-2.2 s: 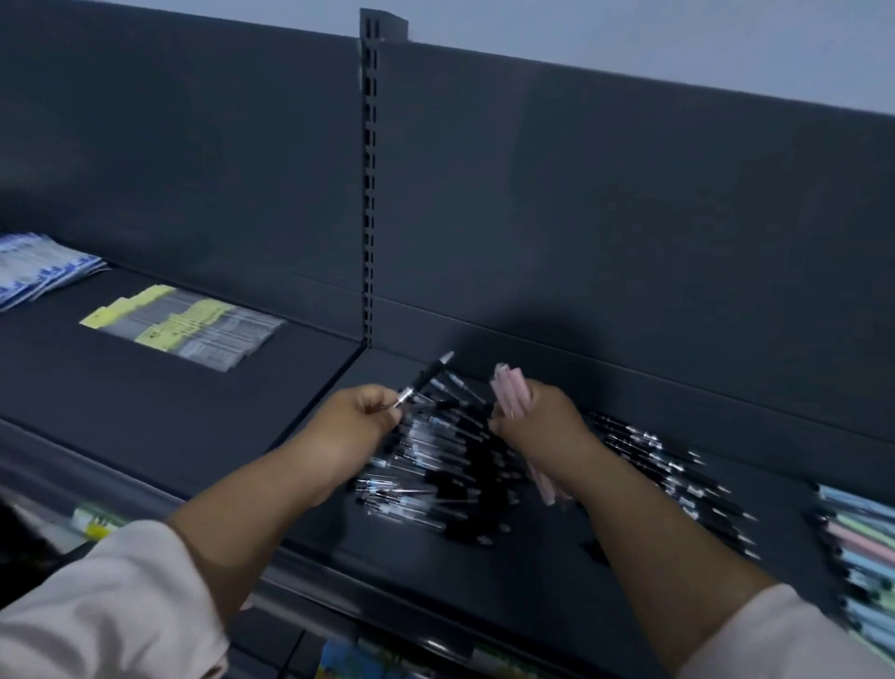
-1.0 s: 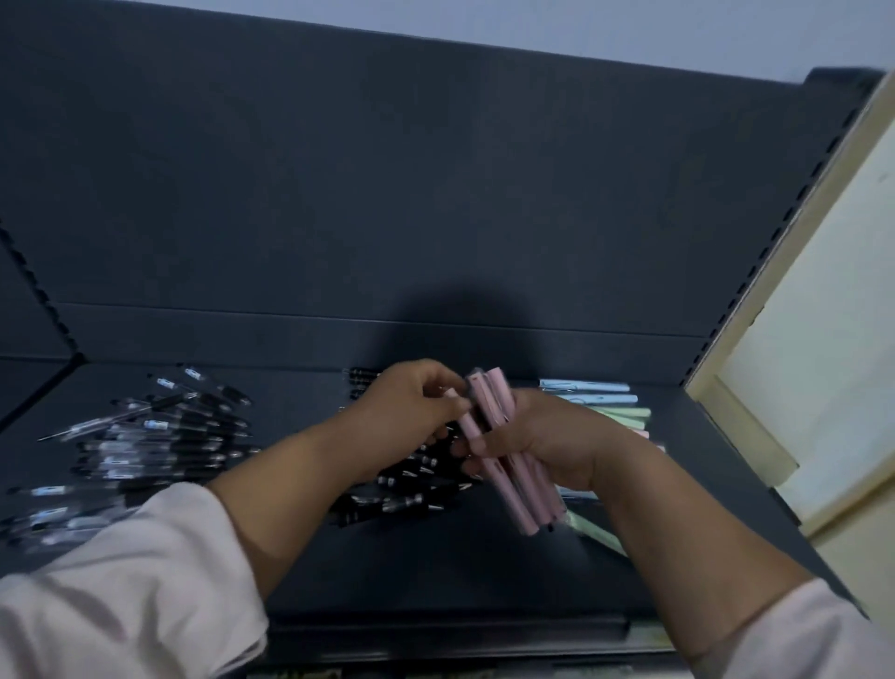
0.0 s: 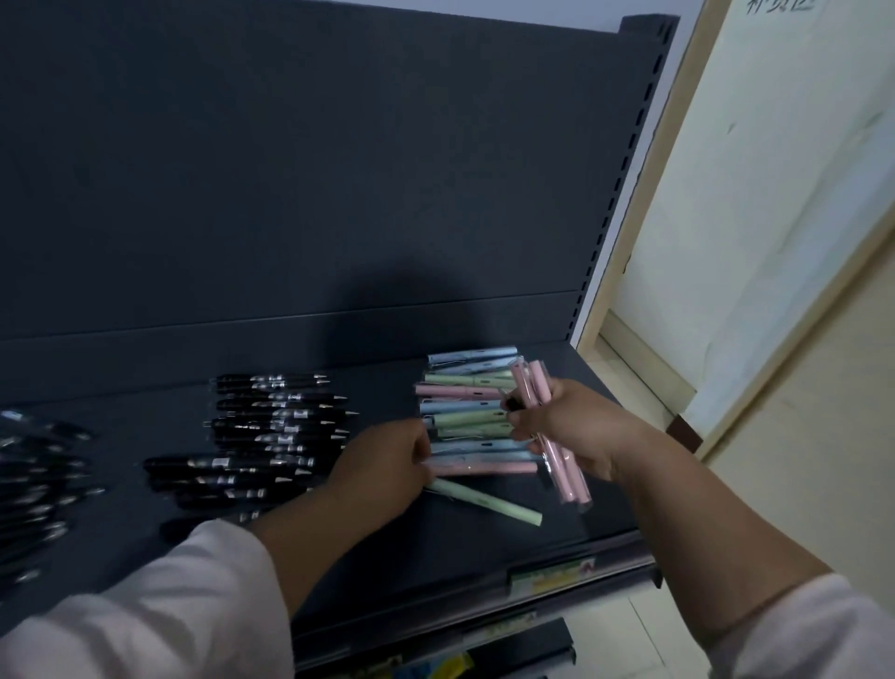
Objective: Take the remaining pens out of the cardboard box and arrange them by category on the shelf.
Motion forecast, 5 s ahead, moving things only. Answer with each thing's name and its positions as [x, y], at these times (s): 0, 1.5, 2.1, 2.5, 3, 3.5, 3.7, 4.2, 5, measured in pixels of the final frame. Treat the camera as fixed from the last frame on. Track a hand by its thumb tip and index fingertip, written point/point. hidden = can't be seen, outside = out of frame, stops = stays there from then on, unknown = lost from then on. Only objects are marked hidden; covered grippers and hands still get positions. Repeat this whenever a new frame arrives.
bunch of pink pens: [551, 431] [540, 440] [514, 425] [484, 456] [484, 456] hidden hidden hidden hidden
clear pen with black grip: hidden [415, 392] [442, 398] [429, 416] [236, 469] outside hidden hidden hidden
left hand: [431, 469]/[430, 455] [393, 428]/[401, 436] [410, 417]/[415, 427] [394, 417]/[399, 426] [195, 480]/[195, 478] outside outside unknown
right hand: [508, 425]/[504, 409] [516, 408]/[505, 402] [555, 375]/[552, 370] [517, 397]/[507, 372] [280, 458]/[280, 453] outside outside unknown

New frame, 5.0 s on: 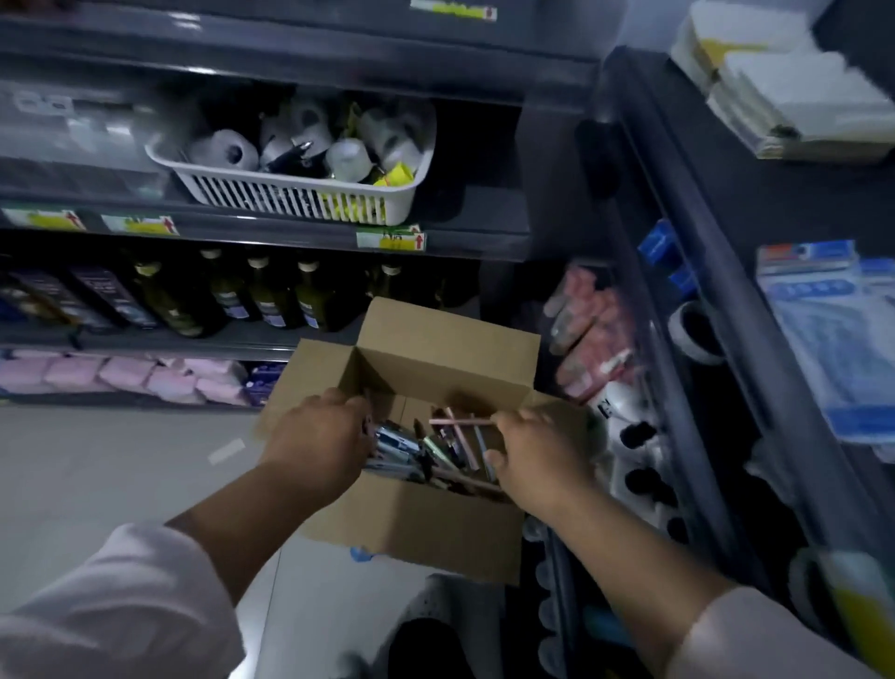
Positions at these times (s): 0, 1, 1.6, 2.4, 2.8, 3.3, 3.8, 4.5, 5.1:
bunch of pink and blue pens: hidden [455, 423] [437, 427] [480, 387] [520, 323] [697, 313] hidden hidden hidden
bunch of blue and black pens: hidden hidden hidden [418, 362] [449, 315] [566, 294] outside hidden hidden
left hand: [369, 432]/[363, 416] [397, 453]/[412, 422] [405, 447]/[412, 428] [435, 367]/[431, 377] [488, 314]/[490, 322] [617, 347]/[616, 331] outside unknown
right hand: [484, 442]/[491, 419] [462, 436]/[470, 425] [437, 447]/[444, 442] [467, 375]/[462, 366] [510, 300]/[500, 287] [694, 274]/[683, 252] unknown

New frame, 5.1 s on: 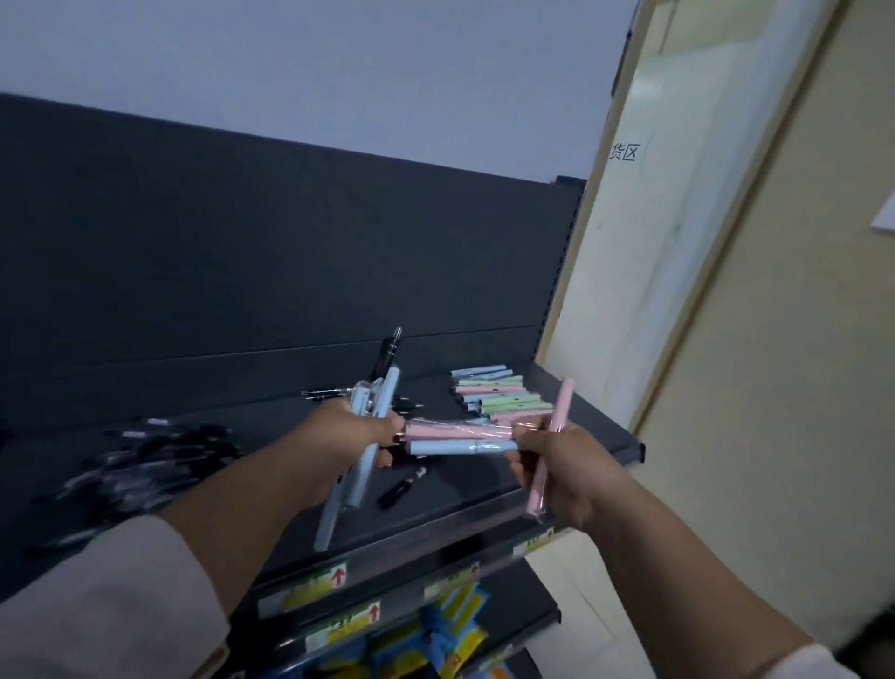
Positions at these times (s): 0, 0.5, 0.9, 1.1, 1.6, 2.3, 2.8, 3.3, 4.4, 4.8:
bunch of pink and blue pens: [482, 438] [517, 380] [500, 360] [483, 368] stops
bunch of blue and black pens: [364, 434] [430, 374] [451, 364] [447, 370] [457, 364] [474, 365] [460, 365] [455, 371] [305, 416] [381, 386]
left hand: [405, 421]/[397, 426] [454, 355]/[450, 368] [468, 344]/[463, 355] [463, 347]/[455, 359] [472, 348]/[470, 354] [492, 351]/[489, 363] [477, 350]/[477, 359] [472, 356]/[474, 369] [288, 408]/[288, 401] [348, 389]/[345, 381]
right hand: [512, 435]/[511, 431] [546, 376]/[541, 374] [517, 348]/[517, 351] [510, 337]/[514, 345] [498, 340]/[501, 344] [489, 339]/[486, 337] [510, 348]/[508, 345] [460, 337]/[455, 338] [316, 431]/[317, 432] [398, 391]/[397, 390]

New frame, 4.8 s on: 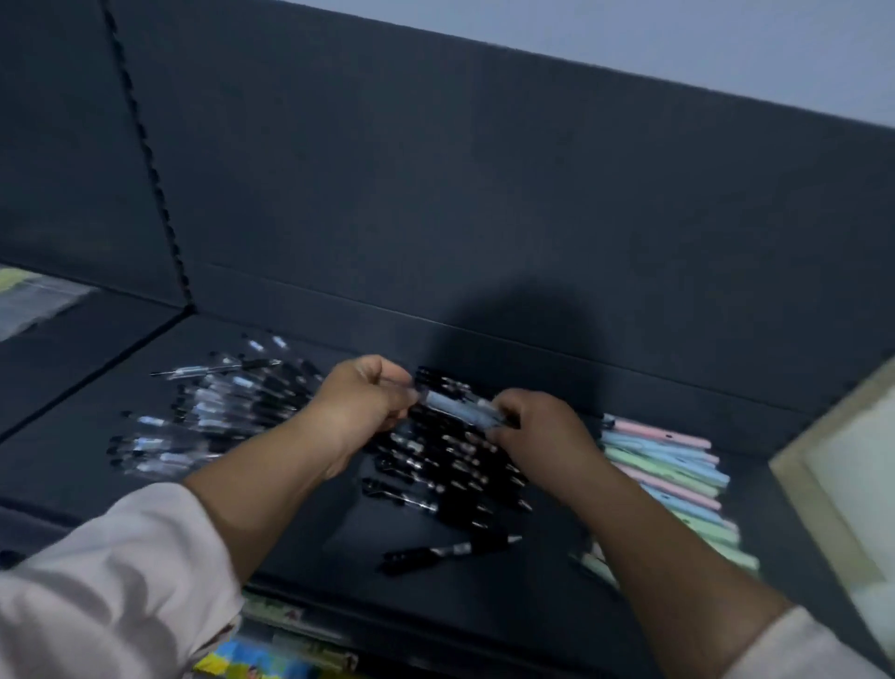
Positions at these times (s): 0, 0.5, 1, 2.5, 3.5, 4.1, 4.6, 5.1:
left hand: [414, 397]/[409, 386] [552, 441]/[546, 421] [356, 480]/[334, 437] outside outside outside outside outside
right hand: [486, 426]/[487, 424] [680, 471]/[660, 441] [454, 437]/[439, 427] outside outside outside outside outside

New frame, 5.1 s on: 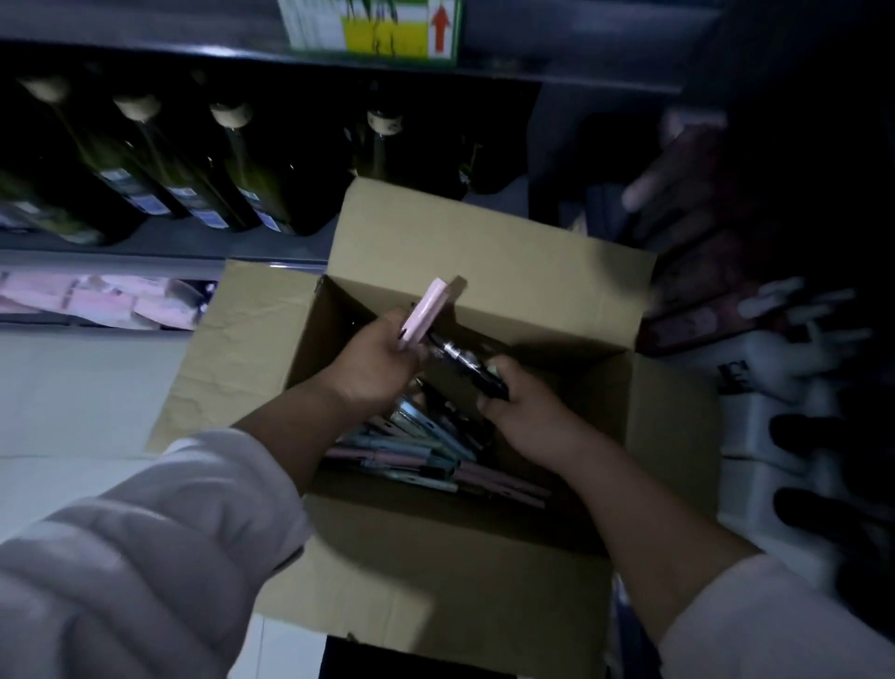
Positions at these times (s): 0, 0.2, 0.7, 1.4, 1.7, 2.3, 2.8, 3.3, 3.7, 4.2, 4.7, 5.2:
bunch of pink and green pens: [418, 319] [398, 322] [443, 308] hidden hidden hidden hidden hidden hidden hidden hidden hidden
bunch of black and green pens: [470, 368] [485, 340] [662, 254] hidden hidden hidden hidden hidden hidden hidden hidden hidden
left hand: [425, 345]/[431, 325] [429, 312]/[430, 300] [512, 345]/[502, 314] unknown
right hand: [474, 396]/[468, 379] [486, 374]/[478, 353] [584, 251]/[583, 232] unknown

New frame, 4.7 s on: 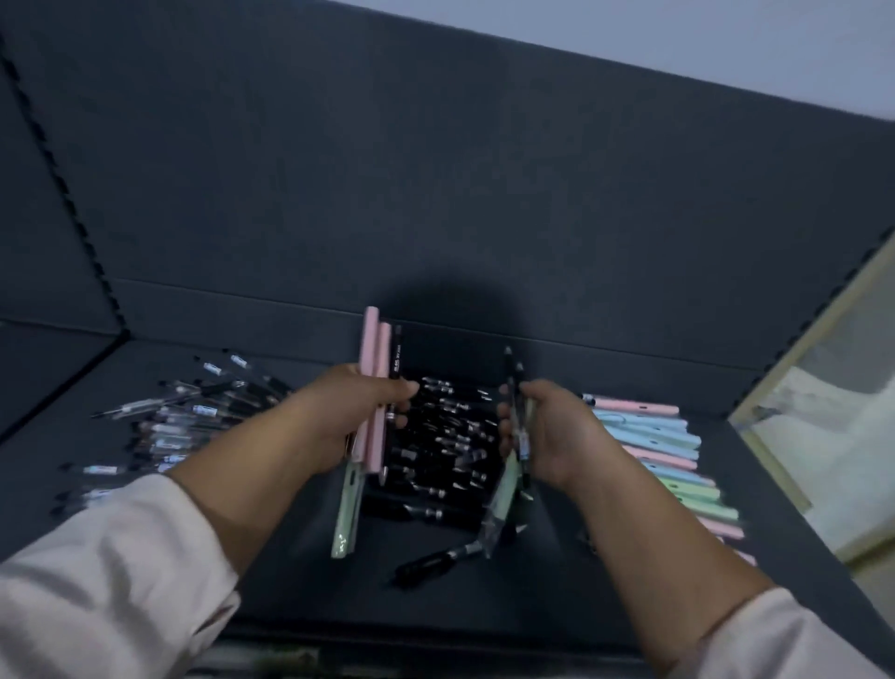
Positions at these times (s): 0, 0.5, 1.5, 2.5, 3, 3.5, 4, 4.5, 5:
bunch of pink and green pens: [368, 417] [398, 423] [50, 425] [129, 402] [314, 407] [481, 434] [535, 449] [525, 445] [424, 419]
bunch of black and green pens: [513, 441] [471, 429] [275, 425] [316, 421] [462, 412] [624, 447] [655, 453] hidden hidden
left hand: [422, 387]/[410, 391] [461, 419]/[447, 403] [126, 390]/[107, 386] [186, 362]/[174, 361] [365, 359]/[356, 366] [535, 398]/[522, 406] [599, 409]/[565, 413] [581, 421]/[574, 422] [468, 363]/[461, 385]
right hand: [514, 385]/[502, 394] [464, 363]/[460, 372] [288, 361]/[269, 370] [310, 354]/[308, 352] [488, 347]/[483, 344] [658, 378]/[648, 368] [715, 419]/[717, 405] [570, 376]/[563, 372] [499, 358]/[480, 341]

